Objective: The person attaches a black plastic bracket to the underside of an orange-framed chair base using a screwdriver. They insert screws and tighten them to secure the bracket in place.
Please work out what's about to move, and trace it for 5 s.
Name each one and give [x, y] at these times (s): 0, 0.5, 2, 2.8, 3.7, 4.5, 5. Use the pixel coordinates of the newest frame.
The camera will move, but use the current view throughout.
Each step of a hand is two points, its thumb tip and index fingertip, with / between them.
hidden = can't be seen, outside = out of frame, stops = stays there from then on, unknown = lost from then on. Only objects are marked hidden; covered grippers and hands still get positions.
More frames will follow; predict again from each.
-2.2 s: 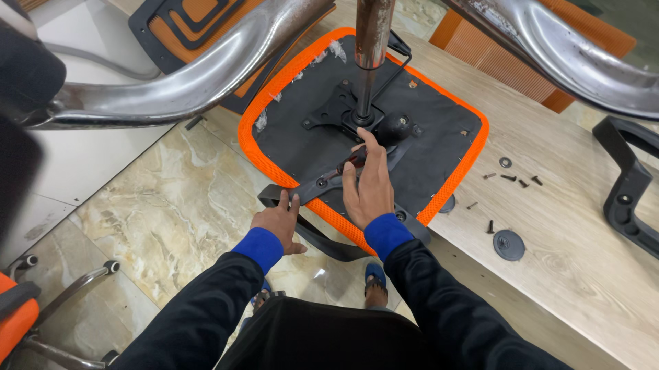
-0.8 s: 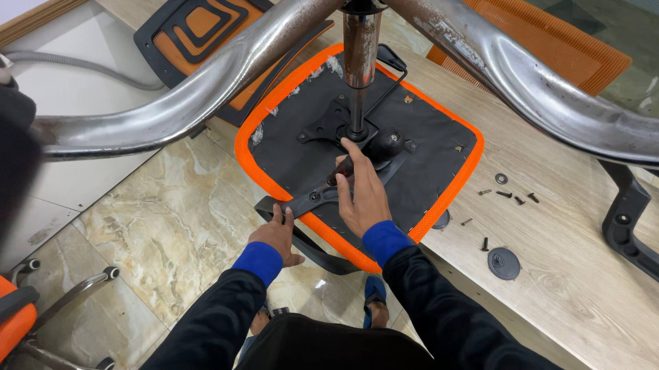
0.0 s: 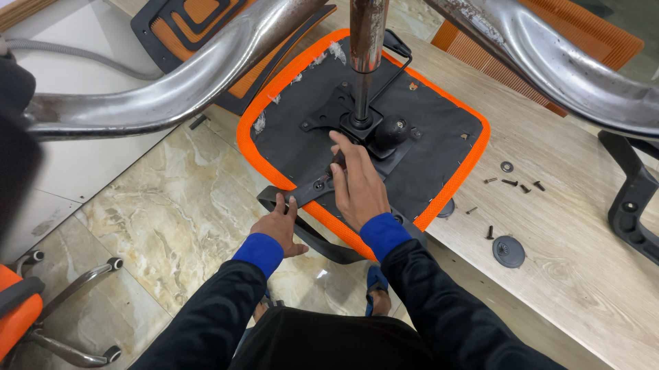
right hand: [333, 165]/[333, 133] [330, 172]/[337, 138] [335, 174]/[337, 133] [334, 164]/[340, 121] [334, 170]/[340, 134] [334, 166]/[342, 129] [338, 176]/[349, 142]

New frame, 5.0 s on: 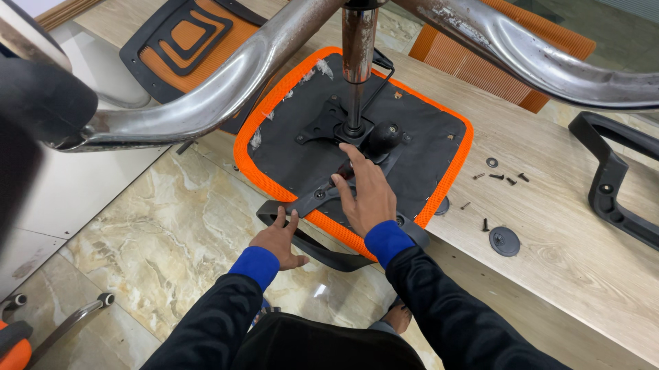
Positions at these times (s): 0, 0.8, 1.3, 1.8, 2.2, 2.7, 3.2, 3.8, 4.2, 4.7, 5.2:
screwdriver with dark red and black handle: [345, 171] [344, 167] [337, 168] [343, 172] [343, 175] [333, 155] [324, 151] [343, 158] [347, 166] [343, 160] [342, 165]
left hand: [304, 263]/[293, 210] [302, 260]/[293, 209] [308, 258]/[299, 207] [320, 256]/[300, 205] [320, 257]/[301, 205] [320, 258]/[301, 206] [321, 255]/[302, 204] [321, 257]/[300, 205] [319, 256]/[299, 204] [318, 256]/[300, 204] [317, 250]/[299, 204]
right hand: [338, 180]/[346, 148] [336, 169]/[346, 136] [332, 172]/[335, 138] [345, 182]/[353, 142] [341, 185]/[344, 151] [322, 160]/[328, 130] [314, 154]/[314, 124] [335, 164]/[342, 135] [342, 167]/[346, 138] [340, 164]/[340, 127] [343, 165]/[340, 139]

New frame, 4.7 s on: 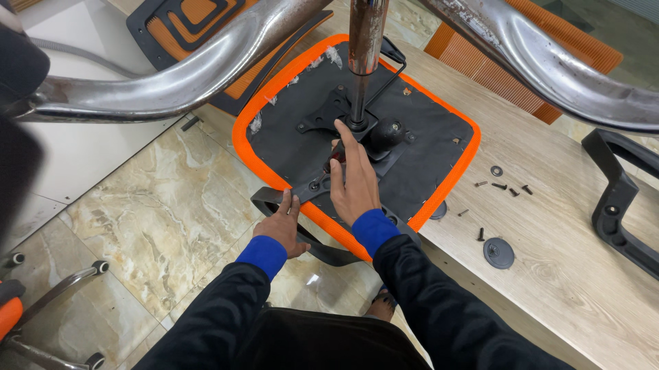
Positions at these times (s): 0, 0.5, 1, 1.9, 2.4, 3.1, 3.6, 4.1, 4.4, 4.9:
left hand: [306, 249]/[293, 195] [305, 243]/[293, 195] [297, 235]/[293, 196] [301, 239]/[294, 198] [302, 242]/[295, 197] [301, 244]/[296, 197] [302, 249]/[295, 197] stops
right hand: [333, 159]/[338, 121] [338, 160]/[338, 133] [332, 162]/[341, 137] [328, 154]/[329, 126] [328, 167]/[337, 146] [326, 160]/[328, 133] [330, 161]/[338, 139] [337, 160]/[343, 126] [327, 161]/[334, 136] [335, 162]/[337, 129]

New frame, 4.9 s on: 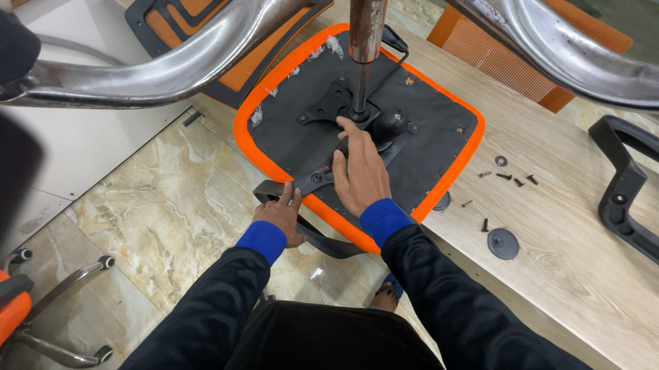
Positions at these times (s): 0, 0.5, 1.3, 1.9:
right hand: [336, 150]/[339, 117] [332, 161]/[336, 136] [336, 157]/[345, 136] [335, 153]/[339, 119]

